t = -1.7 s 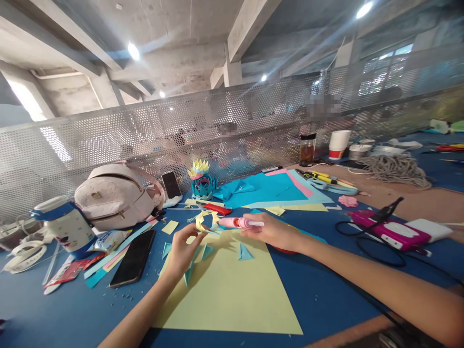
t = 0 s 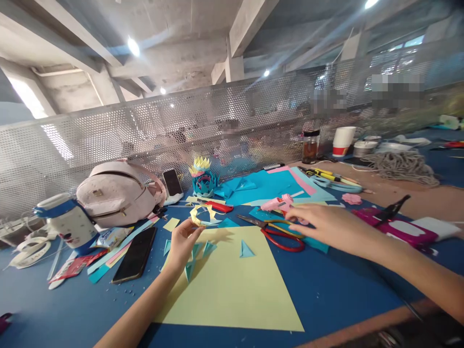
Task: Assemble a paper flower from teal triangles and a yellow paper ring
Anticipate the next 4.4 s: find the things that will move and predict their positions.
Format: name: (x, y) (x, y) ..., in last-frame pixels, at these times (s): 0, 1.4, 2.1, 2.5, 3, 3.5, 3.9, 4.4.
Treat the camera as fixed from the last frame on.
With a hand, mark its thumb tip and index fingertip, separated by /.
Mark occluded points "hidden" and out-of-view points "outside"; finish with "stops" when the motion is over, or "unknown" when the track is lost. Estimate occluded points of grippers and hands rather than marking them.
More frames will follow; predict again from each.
yellow paper ring: (204, 217) (208, 218) (220, 234) (219, 232) (219, 232) (220, 232) (225, 243) (224, 248)
teal paper triangle: (246, 250) (232, 237) (229, 242) (230, 231) (230, 230) (231, 230) hidden hidden
left hand: (205, 227)/(205, 221) (208, 228)/(208, 224) (214, 230)/(215, 234) (212, 226)/(215, 227) (212, 226)/(212, 228) (211, 225)/(211, 231) (216, 232)/(213, 226) (212, 235)/(218, 234)

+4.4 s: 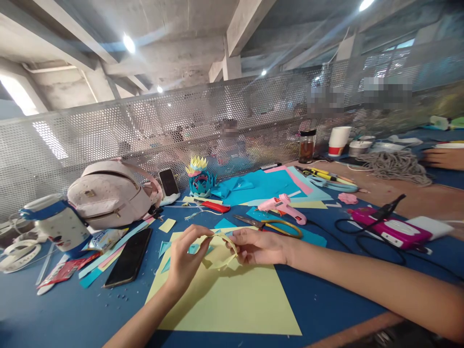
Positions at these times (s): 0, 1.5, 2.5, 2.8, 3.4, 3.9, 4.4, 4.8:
yellow paper ring: (220, 250) (220, 254) (221, 251) (223, 249) (222, 247) (218, 240) stops
left hand: (208, 237)/(214, 236) (208, 246)/(219, 247) (210, 248)/(216, 250) (215, 245)/(219, 244) (214, 253)/(220, 252) (221, 246)/(216, 220) (225, 254)/(210, 213) (222, 252)/(211, 213)
right hand: (230, 238)/(231, 242) (229, 250)/(233, 250) (229, 252)/(233, 249) (228, 248)/(226, 246) (226, 249)/(233, 248) (230, 243)/(231, 243) (230, 245)/(228, 248) (229, 252)/(227, 249)

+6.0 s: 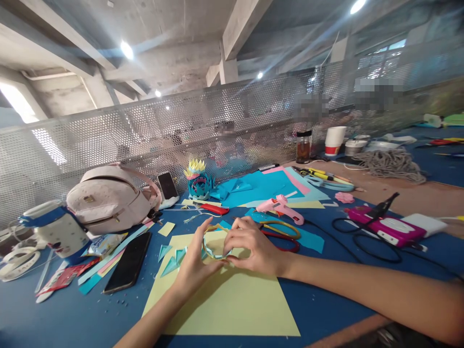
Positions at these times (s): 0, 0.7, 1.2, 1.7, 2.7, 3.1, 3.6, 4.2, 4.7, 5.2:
yellow paper ring: (215, 241) (213, 241) (213, 242) (212, 240) (215, 239) (214, 233) (217, 239) (224, 237) stops
left hand: (225, 258)/(212, 219) (222, 255)/(210, 218) (222, 253)/(210, 219) (219, 250)/(211, 221) (223, 252)/(217, 221) (210, 236)/(215, 218) (225, 255)/(216, 222) (225, 258)/(219, 225) (224, 258)/(217, 225) (222, 256)/(215, 224)
right hand: (224, 259)/(227, 257) (226, 249)/(226, 249) (226, 246)/(226, 246) (225, 245)/(225, 243) (227, 244)/(221, 241) (226, 243)/(226, 245) (223, 254)/(221, 250) (221, 249)/(220, 246) (223, 250)/(221, 243) (223, 252)/(219, 242)

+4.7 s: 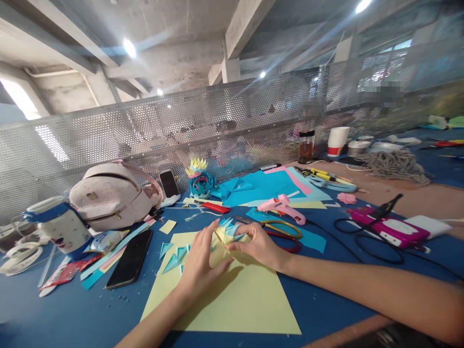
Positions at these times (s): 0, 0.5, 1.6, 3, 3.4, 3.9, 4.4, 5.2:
yellow paper ring: (227, 234) (226, 234) (223, 236) (225, 240) (226, 240) (226, 241) stops
teal paper triangle: hidden hidden (203, 251) (204, 263) (204, 269) (207, 274) (210, 276) (217, 274)
left hand: (226, 256)/(219, 223) (224, 254)/(218, 222) (187, 219)/(189, 211) (204, 251)/(201, 249) (204, 258)/(202, 251) (207, 268)/(204, 258) (209, 275)/(209, 267) (215, 276)/(212, 275)
right hand: (225, 248)/(224, 241) (226, 250)/(222, 240) (225, 252)/(227, 245) (228, 245)/(225, 243) (228, 243)/(227, 244) (226, 246)/(226, 247) (229, 234)/(225, 235) (231, 230)/(224, 234)

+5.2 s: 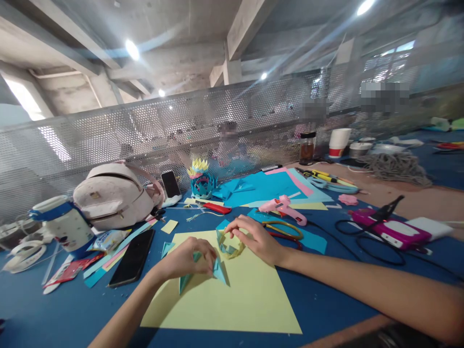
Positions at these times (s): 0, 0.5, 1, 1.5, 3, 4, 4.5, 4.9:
yellow paper ring: (230, 243) (228, 241) (229, 241) (229, 238) (219, 234) (199, 218) stops
pink hot glue gun: (281, 206) (281, 206) (281, 206) (281, 206) (281, 206) (281, 206) (276, 202) (273, 200)
teal paper triangle: (219, 272) (225, 250) hidden hidden hidden (247, 240) stops
left hand: (217, 275)/(214, 274) (223, 254)/(219, 250) (219, 247)/(224, 228) (218, 246)/(222, 241) (219, 237)/(219, 241) (199, 226)/(196, 227) (197, 224)/(195, 223) (199, 225)/(198, 223)
right hand: (232, 230)/(226, 234) (228, 256)/(230, 252) (232, 227)/(233, 235) (235, 220)/(230, 217) (226, 248)/(226, 249) (290, 190)/(288, 211) unknown

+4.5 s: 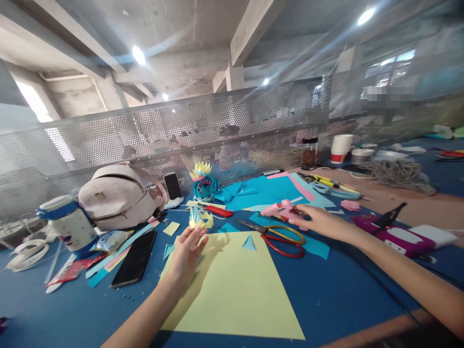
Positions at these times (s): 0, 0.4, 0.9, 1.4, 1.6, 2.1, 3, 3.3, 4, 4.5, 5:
yellow paper ring: (200, 218) (202, 217) (203, 216) (212, 228) (213, 228) (212, 228) (211, 227) (213, 228) (199, 217) (201, 218) (205, 221)
pink hot glue gun: (277, 206) (274, 204) (248, 216) (247, 226) (246, 225) (247, 225) (248, 225) (248, 231) (260, 201) (267, 205) (269, 206)
left hand: (200, 226)/(198, 225) (202, 227)/(201, 225) (207, 230)/(207, 229) (215, 241)/(213, 239) (214, 239)/(216, 236) (212, 238)/(215, 236) (211, 238)/(214, 236) (209, 238)/(213, 238) (205, 231)/(202, 227) (205, 232)/(203, 230) (209, 235)/(207, 232)

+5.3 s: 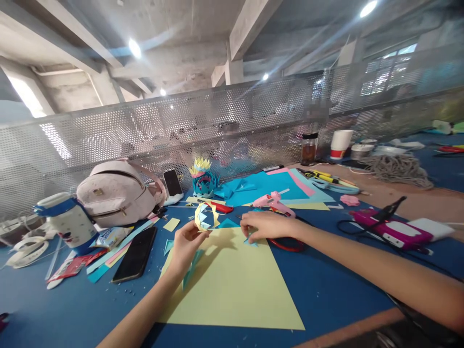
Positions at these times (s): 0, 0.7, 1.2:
teal paper triangle: (249, 240) (235, 234) (235, 269)
right hand: (248, 239)/(249, 238) (233, 231)/(238, 228) (239, 230)/(236, 237)

